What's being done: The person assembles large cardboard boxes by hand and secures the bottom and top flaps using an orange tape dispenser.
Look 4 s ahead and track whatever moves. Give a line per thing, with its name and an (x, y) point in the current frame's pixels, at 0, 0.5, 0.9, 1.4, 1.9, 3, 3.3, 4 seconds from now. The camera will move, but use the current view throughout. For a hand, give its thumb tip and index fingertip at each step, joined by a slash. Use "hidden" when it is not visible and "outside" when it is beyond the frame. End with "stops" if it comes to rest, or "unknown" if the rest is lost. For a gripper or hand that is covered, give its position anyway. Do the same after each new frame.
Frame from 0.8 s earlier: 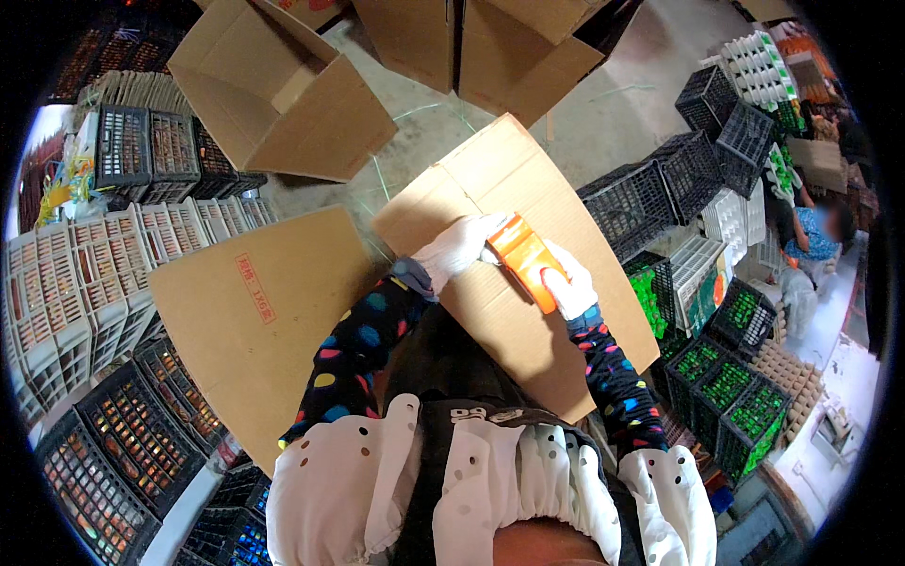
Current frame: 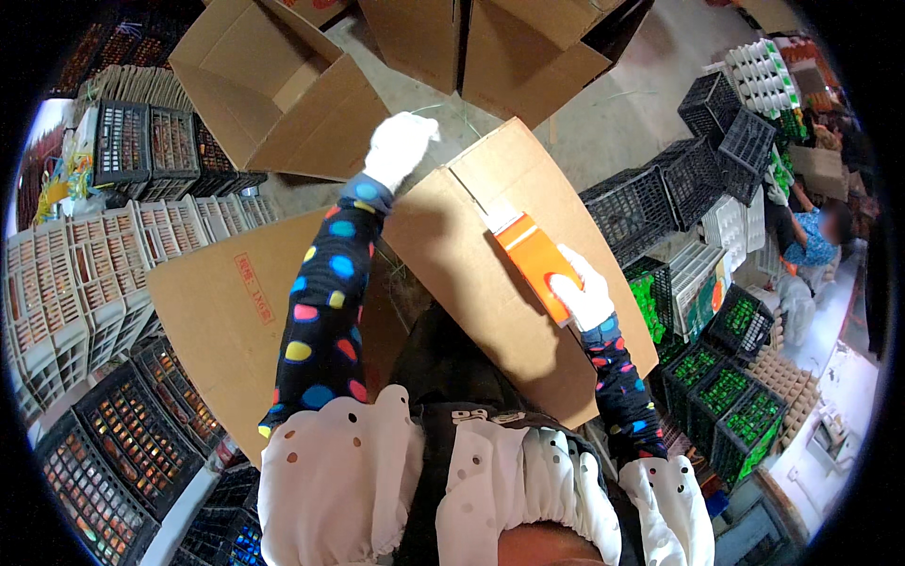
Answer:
orange tape dispenser: (536, 265) (516, 246) (514, 248) (514, 250) (515, 254) (619, 416) stops
large closed cardboard box: (519, 272) (519, 272) (525, 262) (522, 260) (538, 277) (627, 366) (585, 333) (607, 356)
left hand: (436, 132)/(438, 144) (428, 133)/(419, 134) (444, 161)/(429, 164) (438, 145)/(440, 159) (491, 206)/(495, 185) (537, 262)/(535, 243) (597, 387)/(614, 366) (590, 386)/(609, 362)
right hand: (547, 276)/(553, 250) (521, 248)/(538, 231) (522, 247)/(537, 234) (521, 251)/(533, 236) (524, 258)/(533, 240) (625, 426)/(630, 404) stops

